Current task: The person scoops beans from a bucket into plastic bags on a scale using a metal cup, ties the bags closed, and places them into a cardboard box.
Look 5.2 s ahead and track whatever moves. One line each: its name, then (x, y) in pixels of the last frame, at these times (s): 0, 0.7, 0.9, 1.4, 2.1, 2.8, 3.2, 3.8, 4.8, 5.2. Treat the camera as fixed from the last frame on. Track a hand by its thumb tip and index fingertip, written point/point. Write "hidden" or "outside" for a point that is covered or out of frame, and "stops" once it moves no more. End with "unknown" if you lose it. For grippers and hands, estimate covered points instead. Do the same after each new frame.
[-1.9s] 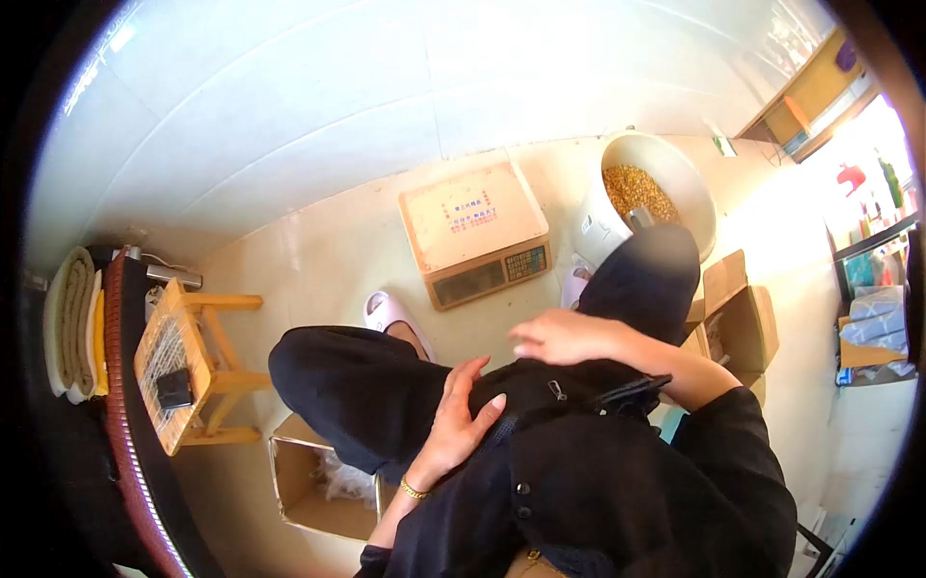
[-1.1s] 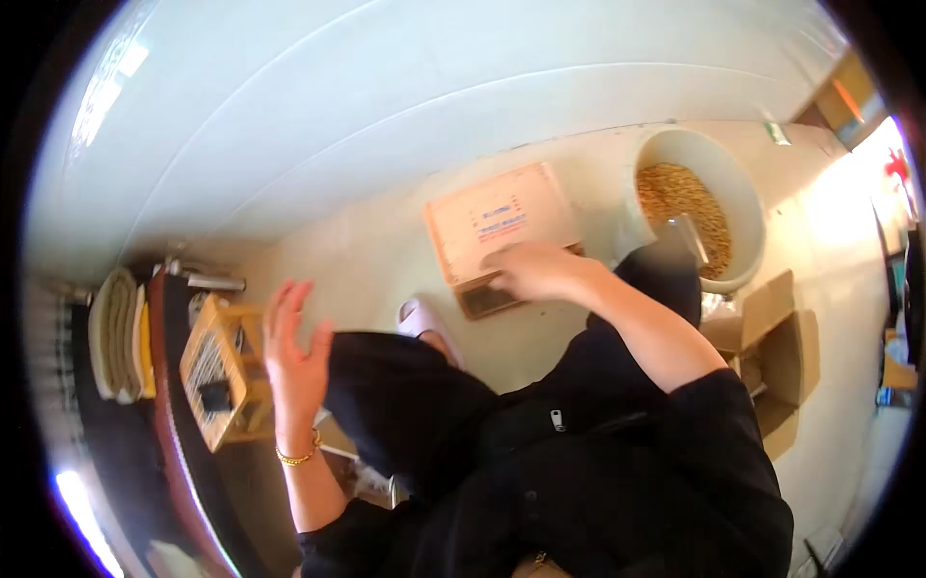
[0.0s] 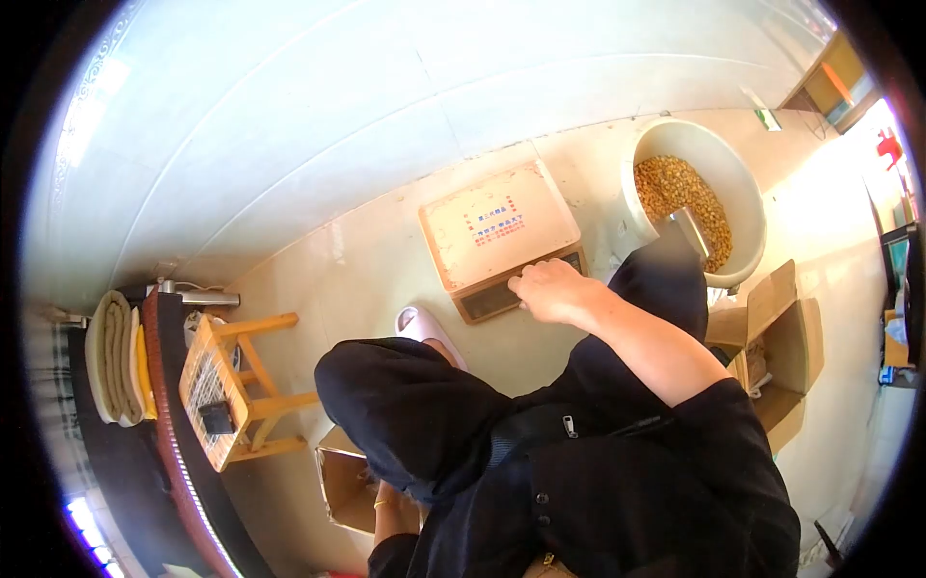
clear plastic bag: hidden hidden (347, 470) (188, 442) (490, 196) (463, 227) (456, 246) (440, 246) (453, 249) (433, 245)
left hand: (403, 466)/(402, 462) (399, 484)/(398, 483) (378, 488)/(375, 486) (204, 471)/(196, 456) (406, 226)/(420, 235) (421, 246)/(427, 235) (420, 244)/(436, 235) (335, 241)/(344, 245) (399, 234)/(403, 205) (438, 261)/(468, 235)
right hand: (535, 297)/(528, 294) (529, 301)/(524, 297) (521, 304)/(515, 300) (505, 310)/(502, 298) (559, 187)/(556, 193) (512, 241)/(500, 226) (499, 243)/(499, 200) (547, 222)/(536, 208) (530, 210)/(509, 185) (486, 280)/(476, 275)

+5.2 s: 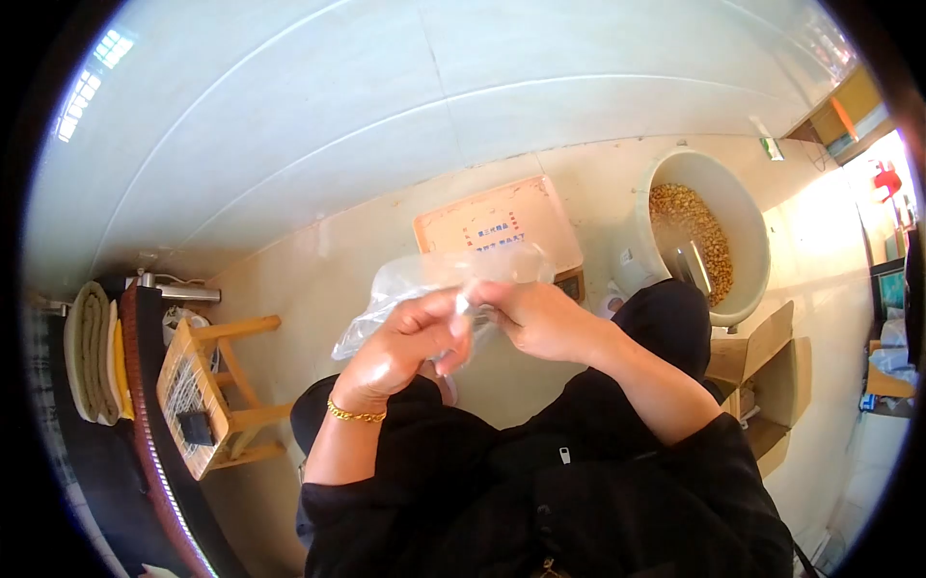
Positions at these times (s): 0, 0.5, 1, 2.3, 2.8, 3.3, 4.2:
clear plastic bag: (446, 282) (490, 288) (494, 266) (498, 264) (497, 241) (497, 228) (502, 224)
left hand: (459, 312)/(490, 278) (437, 278)/(461, 252) (442, 281)/(452, 238) (462, 255)/(452, 212) (467, 256)/(459, 215) (467, 251)/(459, 214) (478, 247)/(467, 213)
right hand: (497, 318)/(486, 311) (536, 371)/(510, 338) (503, 308)/(498, 239) (672, 268)/(676, 257) (661, 270)/(669, 269) (684, 252)/(695, 255) (665, 270)/(673, 266)

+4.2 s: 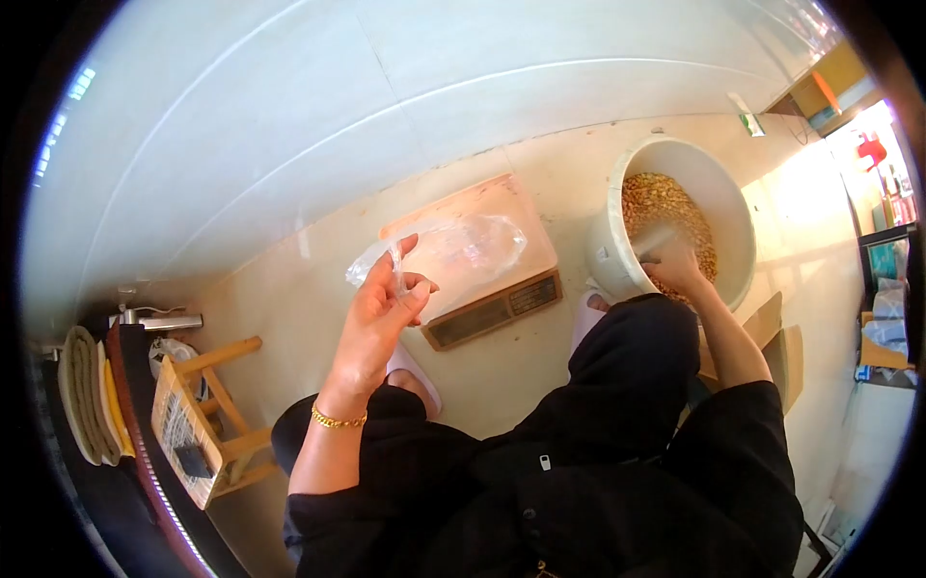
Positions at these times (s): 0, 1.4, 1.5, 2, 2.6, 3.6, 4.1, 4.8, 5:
clear plastic bag: (451, 254) (461, 298) (451, 305) (432, 337) (499, 275) (489, 251) (449, 283) (468, 272) (463, 277)
metal cup with black handle: (658, 246) (602, 216) (546, 237) (474, 294) (505, 247) (474, 246) (484, 258) (570, 161) (696, 202)
left hand: (425, 285)/(415, 243) (429, 281)/(426, 243) (416, 280)/(420, 243) (390, 301)/(418, 298) (442, 264)/(451, 256) (435, 280)/(443, 276) (440, 275)/(446, 270) (431, 274)/(438, 275) (436, 279)/(442, 282)
right hand: (643, 268)/(652, 262) (668, 198)/(652, 205) (606, 209)/(602, 225) (466, 279)/(473, 285) (498, 276)/(503, 275) (472, 288)/(476, 288) (482, 261)/(493, 256) (631, 137)/(643, 177) (720, 185)/(731, 217)

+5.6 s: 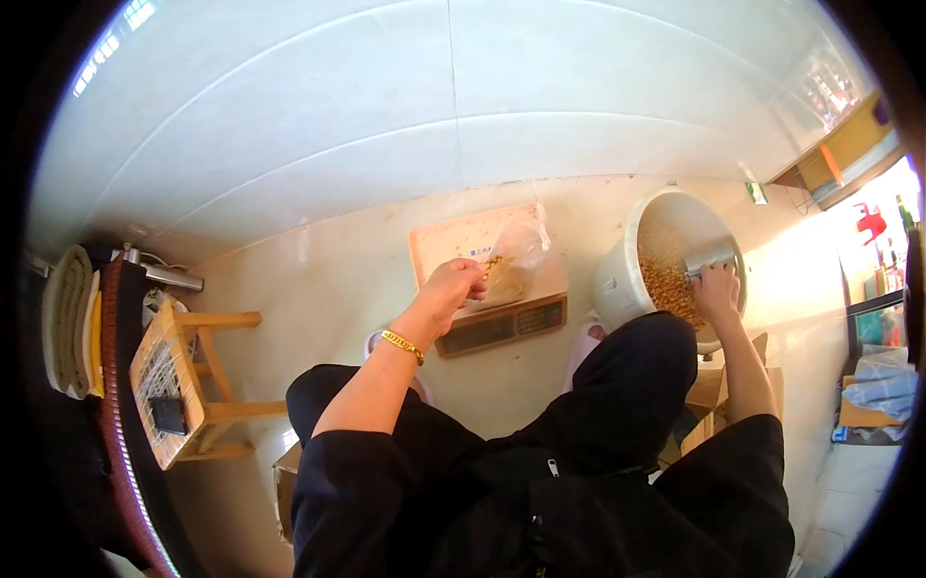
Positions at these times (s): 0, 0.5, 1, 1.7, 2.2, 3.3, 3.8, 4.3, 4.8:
clear plastic bag: (511, 264) (514, 263) (517, 262) (510, 266) (508, 269) (497, 255) (479, 287) (462, 279) (453, 289)
metal cup with black handle: (709, 260) (682, 281) (658, 299) (681, 299) (703, 277) (480, 253) (513, 289) (499, 263) (487, 271)
left hand: (483, 269)/(486, 274) (490, 267)/(491, 272) (497, 266)/(498, 271) (483, 266)/(485, 273) (482, 269)/(482, 276) (442, 258)/(457, 274) (463, 241)/(482, 252) (454, 258)/(455, 254) (451, 253)/(456, 257)
right hand: (697, 278)/(705, 276) (676, 302)/(682, 299) (653, 300)/(660, 307) (683, 294)/(690, 303) (730, 280)/(729, 296) (509, 250)/(514, 268) (509, 274)/(519, 287) (491, 273)/(501, 271) (475, 290)/(481, 290)

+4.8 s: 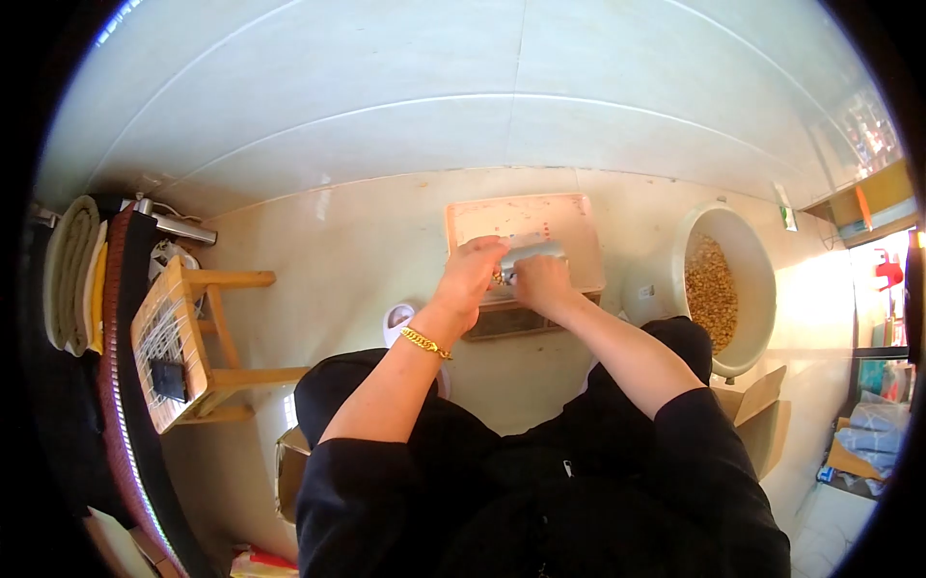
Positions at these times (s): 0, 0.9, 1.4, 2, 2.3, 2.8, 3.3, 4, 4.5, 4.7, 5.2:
clear plastic bag: (501, 280) (501, 283) (512, 291) (531, 283) (533, 283) (522, 282) (523, 271) (518, 275) (526, 270) (530, 275) (505, 261)
metal cup with black handle: (531, 262) (540, 259) (534, 265) (574, 239) (584, 231) (595, 213) (611, 223) (584, 228) (595, 208) (594, 204) (596, 216)
left hand: (506, 242)/(507, 245) (498, 245)/(494, 238) (514, 259)/(513, 261) (526, 279)/(515, 272) (522, 315)/(518, 262) (509, 275)/(512, 272) (511, 240)/(520, 234) (488, 310)/(484, 278) (513, 252)/(504, 233) (525, 250)/(515, 242) (590, 335)/(595, 316)
right hand: (516, 280)/(521, 280) (531, 283)/(538, 280) (535, 268)/(543, 271) (583, 231)/(590, 245) (598, 226)/(598, 239) (607, 210)/(605, 226) (622, 216)/(616, 228) (595, 221)/(591, 232) (612, 204)/(604, 219) (613, 197)/(605, 209) (607, 205)/(602, 222)

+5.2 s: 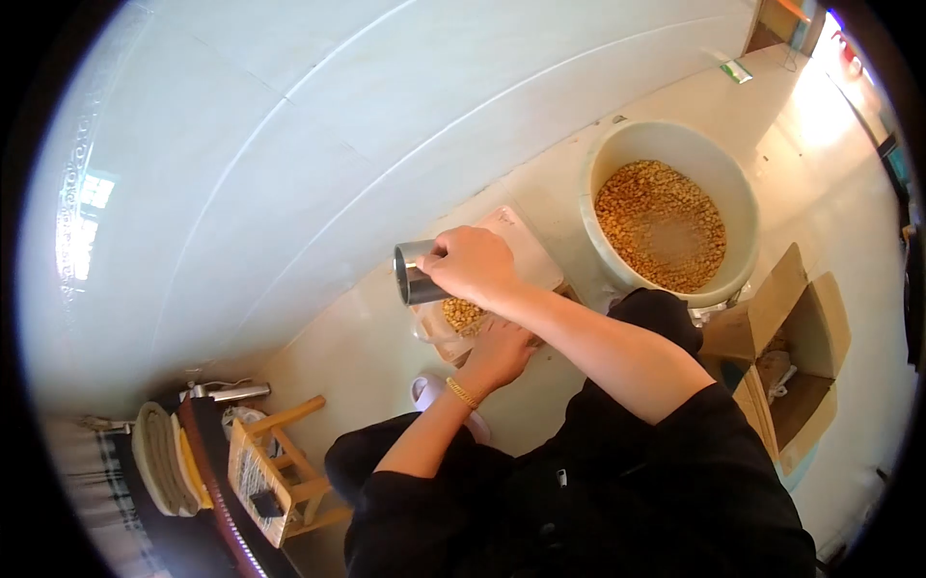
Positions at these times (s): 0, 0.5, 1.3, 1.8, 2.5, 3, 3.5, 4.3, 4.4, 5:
metal cup with black handle: (424, 272) (444, 288) (443, 297) (447, 290) (447, 298) (445, 297) (447, 299) (444, 299) (439, 302) (440, 305)
left hand: (535, 345)/(534, 324) (545, 401)/(545, 386) (505, 397)/(505, 392) (512, 396)/(512, 392) stops
right hand: (421, 260)/(440, 267) (443, 279)/(459, 279) (441, 296)/(457, 290) (441, 296)/(456, 286) (441, 304)/(458, 295) (439, 302)/(455, 293) (440, 303)/(456, 294) (438, 305)/(452, 298) (432, 306)/(449, 295) (434, 306)/(451, 304)

